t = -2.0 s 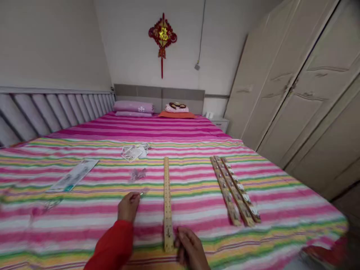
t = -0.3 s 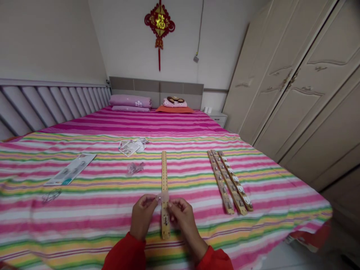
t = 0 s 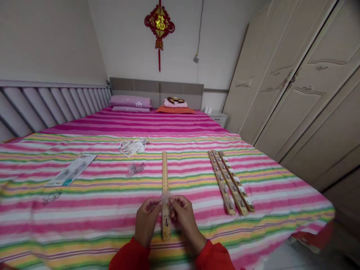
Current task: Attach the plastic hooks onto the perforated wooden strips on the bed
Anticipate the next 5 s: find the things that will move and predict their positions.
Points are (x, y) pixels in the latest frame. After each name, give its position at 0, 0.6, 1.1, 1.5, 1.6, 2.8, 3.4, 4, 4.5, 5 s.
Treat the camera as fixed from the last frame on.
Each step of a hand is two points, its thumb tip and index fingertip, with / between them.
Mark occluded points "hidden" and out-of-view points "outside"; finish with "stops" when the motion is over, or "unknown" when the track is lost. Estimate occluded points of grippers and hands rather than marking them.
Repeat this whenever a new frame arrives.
left hand: (164, 201)/(160, 202) (161, 199)/(160, 199) (162, 199)/(162, 198) (164, 197)/(163, 193) (164, 197)/(165, 192) (165, 199)/(167, 191) (164, 199)/(165, 191) (165, 199)/(166, 193) (135, 176)/(128, 173) (133, 176)/(127, 173)
right hand: (171, 198)/(171, 203) (172, 191)/(174, 194) (170, 191)/(172, 194) (169, 190)/(171, 193) (169, 190)/(171, 193) (168, 199)/(164, 192) (167, 199)/(162, 195) (166, 201)/(165, 194) (169, 194)/(167, 189) (169, 195)/(168, 190)

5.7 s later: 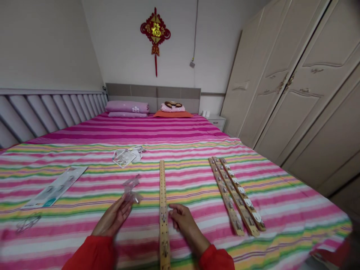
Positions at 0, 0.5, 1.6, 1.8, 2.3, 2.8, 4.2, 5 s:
clear plastic adhesive hook: (131, 197) (140, 201) (156, 207) (156, 209) (159, 210) (159, 205) (163, 198) (163, 200)
left hand: (126, 198)/(129, 193) (133, 200)/(135, 196) (156, 211)/(151, 198) (158, 212)/(155, 196) (157, 212)/(160, 202) (158, 210)/(160, 207) (161, 199)/(162, 196) (160, 199)/(161, 190)
right hand: (168, 209)/(167, 206) (149, 201)/(146, 199) unknown

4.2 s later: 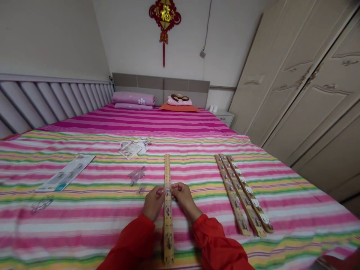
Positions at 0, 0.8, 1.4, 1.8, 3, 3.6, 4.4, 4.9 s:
clear plastic adhesive hook: (141, 189) (141, 189) (141, 189) (141, 189) (160, 190) (167, 198) (168, 186) (169, 173)
left hand: (166, 192)/(167, 189) (165, 192)/(166, 183) (165, 193)/(168, 184) (164, 193)/(165, 188) (160, 189)/(158, 186) (167, 191)/(166, 186) (166, 188)/(165, 188) (167, 174)/(165, 176)
right hand: (170, 189)/(172, 187) (170, 190)/(170, 184) (171, 193)/(164, 184) (171, 194)/(168, 186) (171, 195)/(171, 191) (169, 197)/(170, 191) (176, 184)/(176, 185) (170, 172)/(170, 173)

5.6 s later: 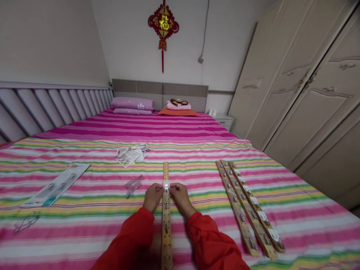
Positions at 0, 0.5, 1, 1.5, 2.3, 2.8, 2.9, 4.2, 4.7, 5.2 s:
clear plastic adhesive hook: hidden hidden hidden hidden (128, 194) (133, 202) (137, 201) (163, 205) (161, 210) (160, 207)
left hand: (164, 188)/(163, 189) (165, 188)/(163, 188) (166, 189)/(168, 183) (168, 189)/(169, 184) (129, 195)/(127, 199) (134, 203)/(131, 202) (136, 203)/(133, 202) (164, 209)/(162, 208) (160, 212)/(160, 206) (163, 204)/(164, 194)
right hand: (169, 189)/(168, 187) (169, 189)/(169, 186) (169, 190)/(163, 183) (166, 190)/(162, 184) (172, 191)/(172, 183) (173, 189)/(173, 188) (171, 192)/(170, 191) (166, 198)/(167, 196) (161, 215)/(161, 196) (163, 205)/(160, 206)

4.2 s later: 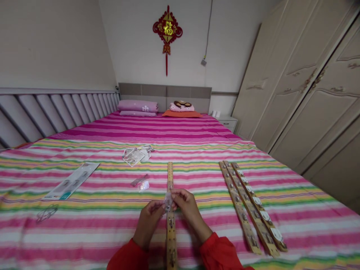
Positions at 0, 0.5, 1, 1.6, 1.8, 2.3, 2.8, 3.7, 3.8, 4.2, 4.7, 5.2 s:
clear plastic adhesive hook: (168, 201) (166, 206) (165, 202) (170, 180) (171, 177) (171, 172) (171, 174) (170, 176) (171, 176) (173, 187) stops
left hand: (169, 204)/(167, 204) (165, 207)/(165, 202) (168, 199)/(169, 191) (170, 178)/(169, 177) (170, 175)/(169, 174) (171, 172)/(169, 172) (170, 173)/(169, 174) (171, 177)/(173, 173) (172, 178)/(173, 173) (170, 176)/(170, 173) (172, 186)/(174, 194) (141, 188)/(141, 186)
right hand: (171, 195)/(171, 193) (166, 210)/(166, 192) (168, 201)/(166, 201) (172, 177)/(174, 179) (173, 174)/(173, 174) (174, 174)/(171, 171) (173, 175)/(171, 172) (172, 176)/(168, 172) (172, 176)/(167, 173) (173, 178)/(173, 173) (172, 188)/(168, 195) (178, 195)/(173, 196)

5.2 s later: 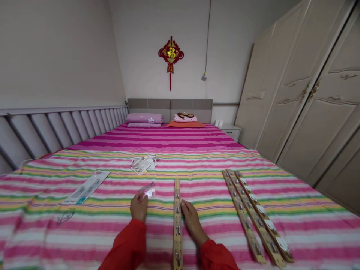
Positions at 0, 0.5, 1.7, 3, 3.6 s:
clear plastic adhesive hook: (148, 194) (146, 197) (176, 202) (177, 182) (177, 183)
left hand: (148, 195)/(148, 193) (152, 196)/(151, 197) (165, 213)/(166, 204) (176, 181)/(174, 182) (177, 181)/(176, 183)
right hand: (182, 202)/(178, 203) (183, 202)/(180, 206) (178, 200)/(179, 205) (180, 179)/(180, 179) (180, 181)/(179, 182)

